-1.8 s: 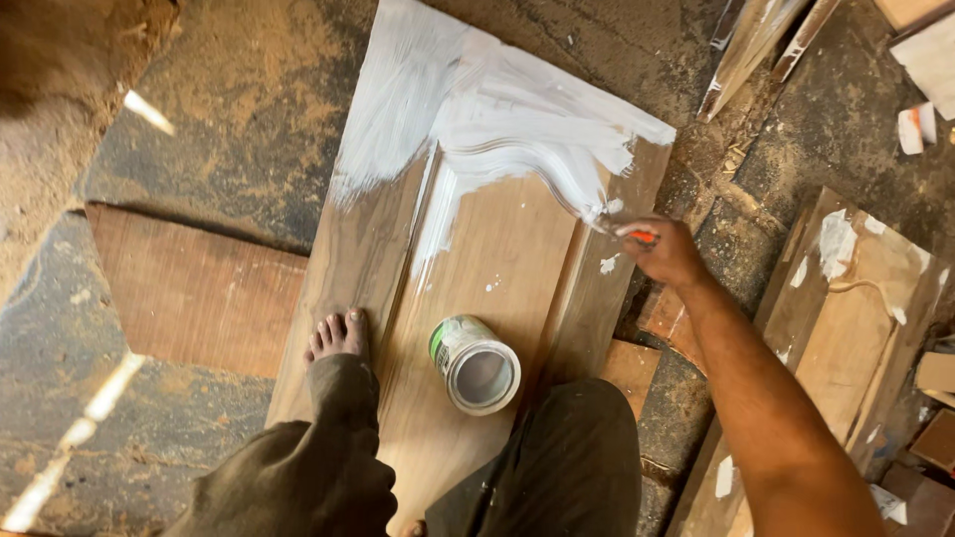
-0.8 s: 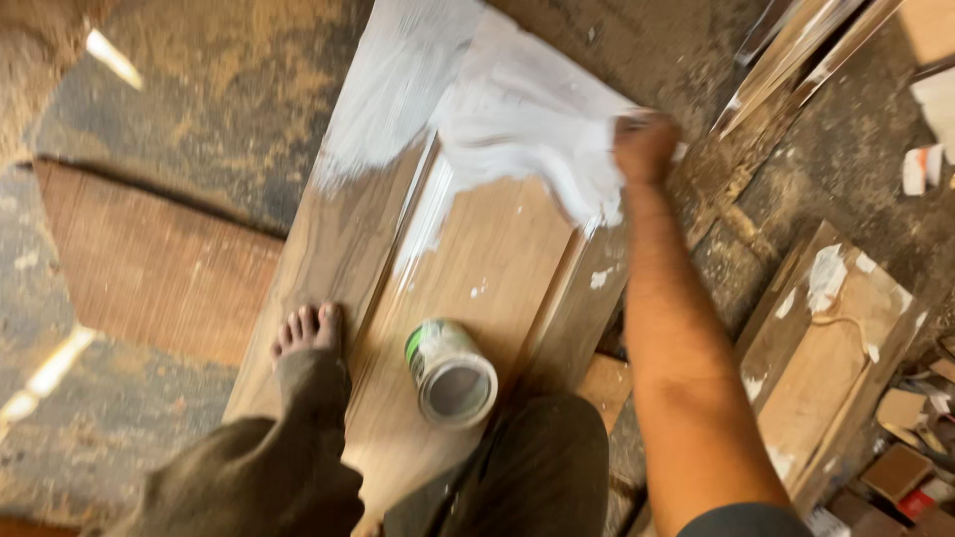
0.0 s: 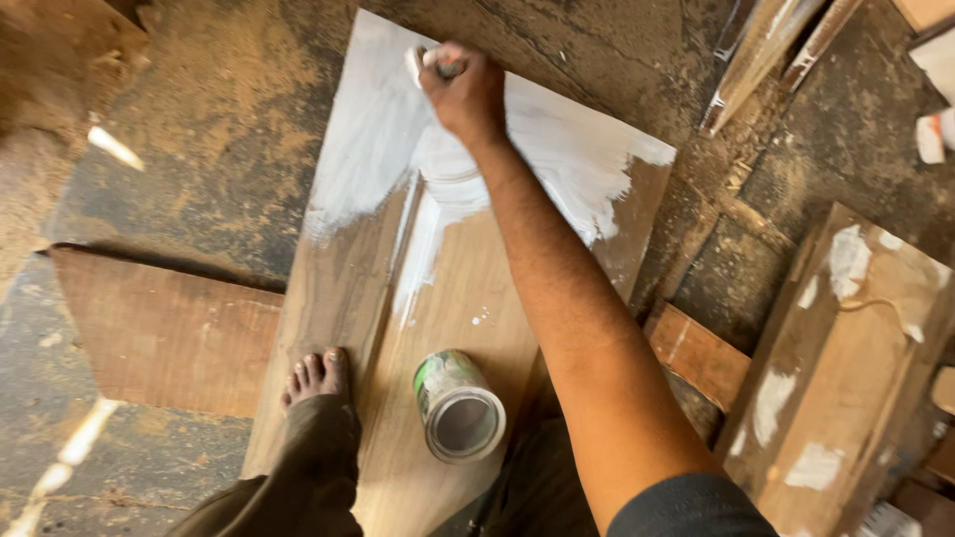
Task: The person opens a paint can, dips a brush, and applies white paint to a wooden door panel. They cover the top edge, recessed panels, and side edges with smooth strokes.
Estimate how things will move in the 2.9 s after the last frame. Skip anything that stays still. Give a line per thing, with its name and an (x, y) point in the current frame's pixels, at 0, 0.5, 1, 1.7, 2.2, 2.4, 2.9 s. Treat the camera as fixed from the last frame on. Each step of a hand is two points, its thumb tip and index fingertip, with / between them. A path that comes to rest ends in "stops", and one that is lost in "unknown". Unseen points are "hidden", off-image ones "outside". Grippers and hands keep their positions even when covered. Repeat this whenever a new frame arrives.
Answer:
paintbrush with orange handle: (434, 61) (471, 131) (657, 205) (461, 82) (568, 327) (542, 360) (489, 381)
left hand: (345, 406)/(332, 346) (342, 382)/(330, 339) (350, 358)/(339, 337) (341, 290)/(331, 269) outside/(469, 493) outside (189, 421)/(199, 362)
right hand: (422, 44)/(435, 31) (466, 107)/(480, 100) (638, 185)/(647, 182) (454, 101)/(460, 86) (574, 312)/(576, 298) (550, 385)/(556, 370) (482, 397)/(490, 376)

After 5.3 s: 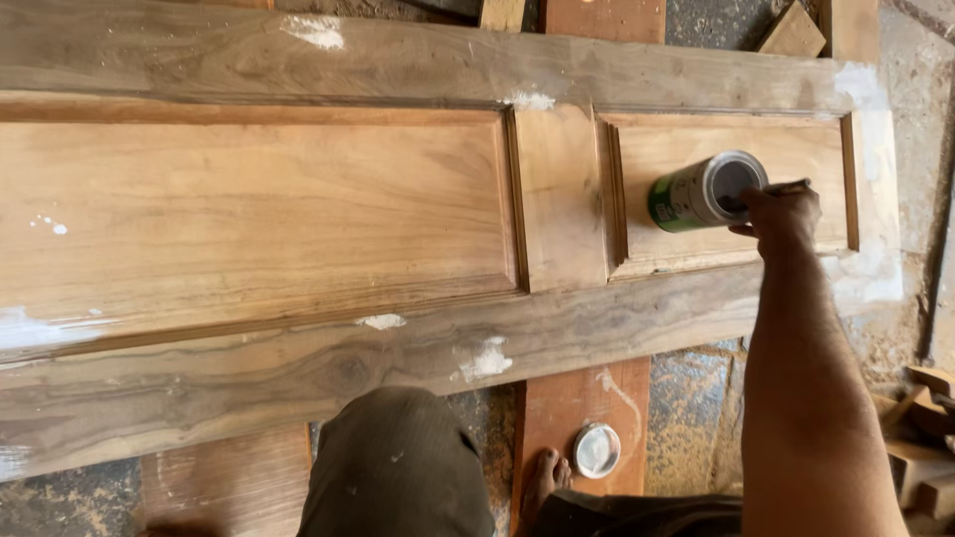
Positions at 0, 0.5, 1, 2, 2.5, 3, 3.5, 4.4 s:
paintbrush with orange handle: (768, 194) (793, 185) (790, 246) (578, 211) (594, 80) (582, 283) (542, 220) (538, 80)
right hand: (738, 191)/(757, 188) (771, 191)/(791, 194) (796, 255)/(805, 250) (579, 225)/(573, 211) (586, 74)/(586, 71) (567, 280)/(559, 261) (540, 238)/(534, 219) (529, 79)/(527, 62)

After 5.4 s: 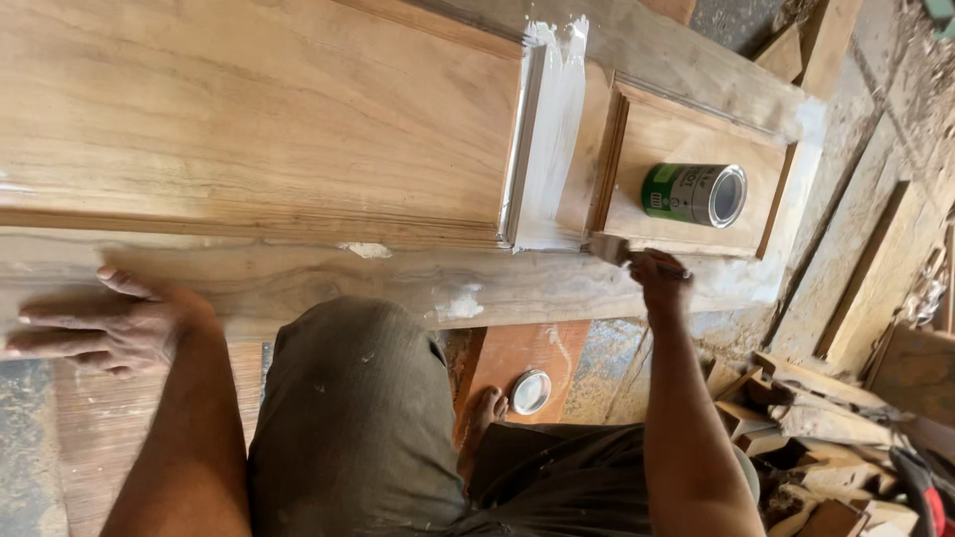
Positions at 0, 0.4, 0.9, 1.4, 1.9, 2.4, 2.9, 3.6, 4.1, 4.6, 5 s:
paintbrush with orange handle: (631, 258) (512, 274) (611, 177) (523, 66) (605, 86) (636, 77) (581, 60) (607, 218) (649, 117) (627, 196) (586, 240)
left hand: (87, 251)/outside (82, 248)/outside (252, 72)/(153, 88) (250, 99)/(145, 120) (237, 108)/(139, 124) (237, 107)/(139, 123) (239, 106)/(138, 125) (230, 111)/(132, 128) (224, 107)/(128, 123) (231, 105)/(135, 121) (233, 104)/(137, 122)
right hand: (638, 245)/(636, 239) (513, 290)/(514, 276) (622, 172)/(631, 181) (524, 74)/(528, 53) (611, 109)/(609, 103) (635, 89)/(638, 85) (577, 60)/(581, 61) (621, 201)/(625, 213) (640, 116)/(642, 122) (627, 192)/(616, 198) (592, 224)/(592, 238)

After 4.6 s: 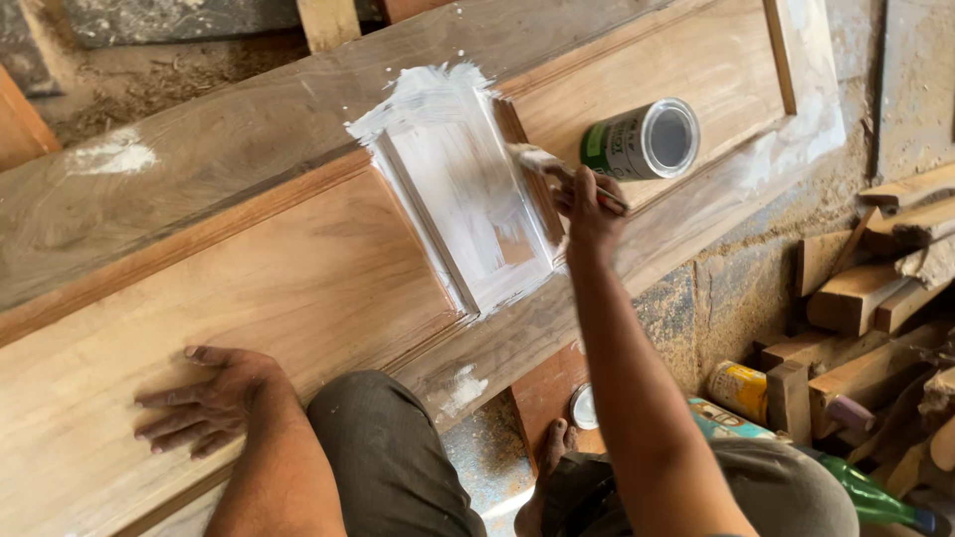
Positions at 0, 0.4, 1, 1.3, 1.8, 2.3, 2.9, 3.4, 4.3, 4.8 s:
paintbrush with orange handle: (567, 178) (555, 239) (544, 197) (572, 261) (531, 236) (483, 52) (501, 153) (551, 333) (485, 74) (579, 285)
left hand: (185, 346)/(134, 402) (185, 345)/(137, 402) (191, 342)/(143, 399) (193, 340)/(147, 397) (196, 337)/(149, 394) (196, 334)/(149, 391) (197, 333)/(149, 391) (202, 334)/(155, 391) (193, 330)/(145, 387) (200, 344)/(152, 401)
right hand: (564, 174)/(558, 184) (551, 222)/(561, 233) (575, 175)/(576, 176) (563, 244)/(569, 262) (537, 209)/(526, 218) (463, 62)/(465, 81) (510, 127)/(510, 152) (542, 311)/(533, 322) (492, 47)/(485, 79) (592, 279)/(576, 288)

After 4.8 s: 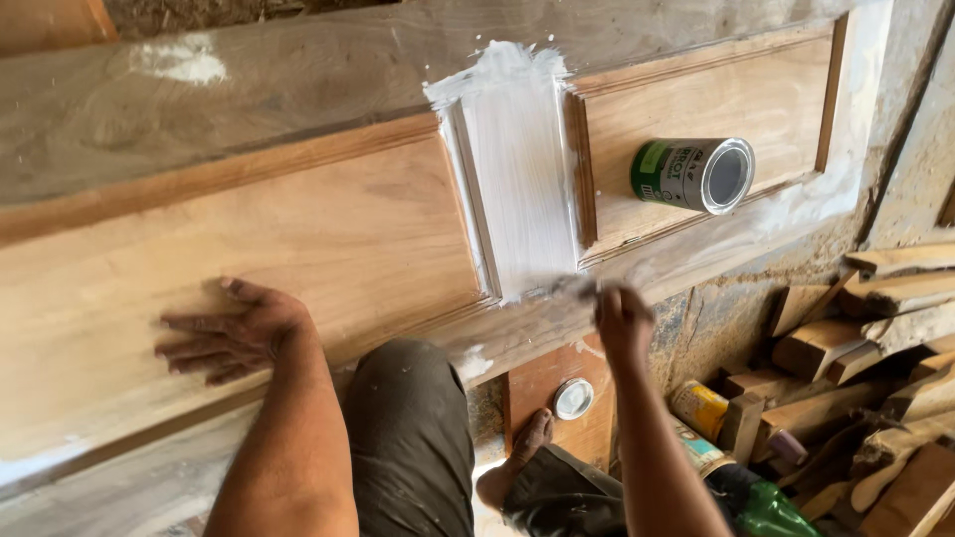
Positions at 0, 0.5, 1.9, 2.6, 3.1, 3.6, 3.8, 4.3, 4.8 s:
paintbrush with orange handle: (594, 292) (576, 172) (724, 192) (232, 137) (131, 148) (168, 159) (509, 88) (352, 130) (193, 156)
left hand: (218, 273)/(158, 319) (222, 273)/(162, 320) (79, 432)/(60, 485) (138, 422)/(137, 459) (124, 432)/(123, 473) (125, 435)/(132, 476) (132, 431)/(129, 473) (127, 437)/(119, 481) (48, 518)/outside
right hand: (607, 289)/(590, 294) (608, 171)/(591, 174) (740, 202)/(726, 202) (261, 123)/(266, 100) (110, 148)/(114, 126) (169, 138)/(160, 135) (484, 75)/(491, 66) (346, 119)/(352, 125) (169, 152)/(175, 153)

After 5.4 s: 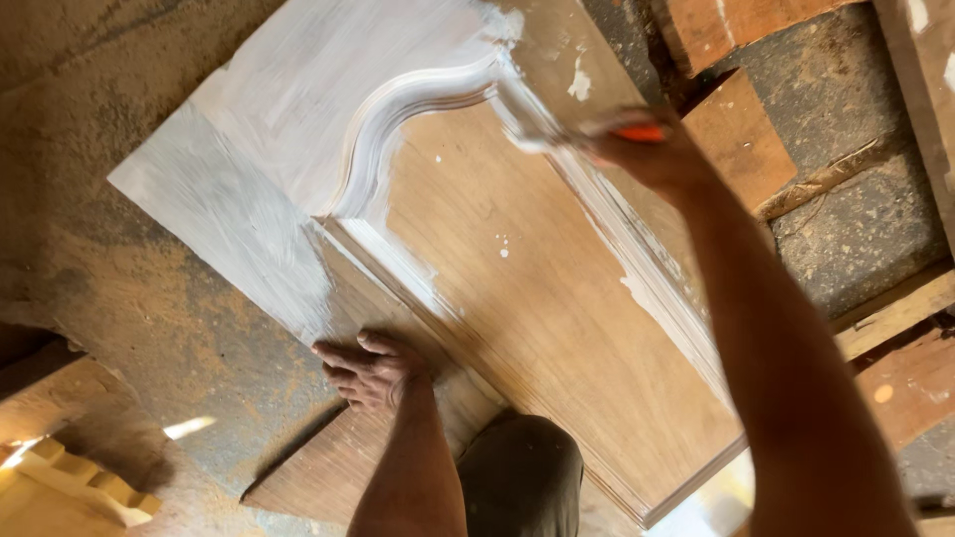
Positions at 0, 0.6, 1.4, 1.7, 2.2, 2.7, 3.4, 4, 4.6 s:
paintbrush with orange handle: (589, 137) (490, 50) (467, 125) (535, 93) (428, 49) (520, 109) (541, 53) (464, 62) (470, 57)
right hand: (591, 145)/(592, 142) (461, 51)/(471, 47) (465, 136)/(463, 115) (506, 106)/(511, 86) (399, 80)/(407, 81) (509, 124)/(507, 105) (526, 60)/(524, 34) (437, 85)/(443, 82) (438, 75)/(457, 70)

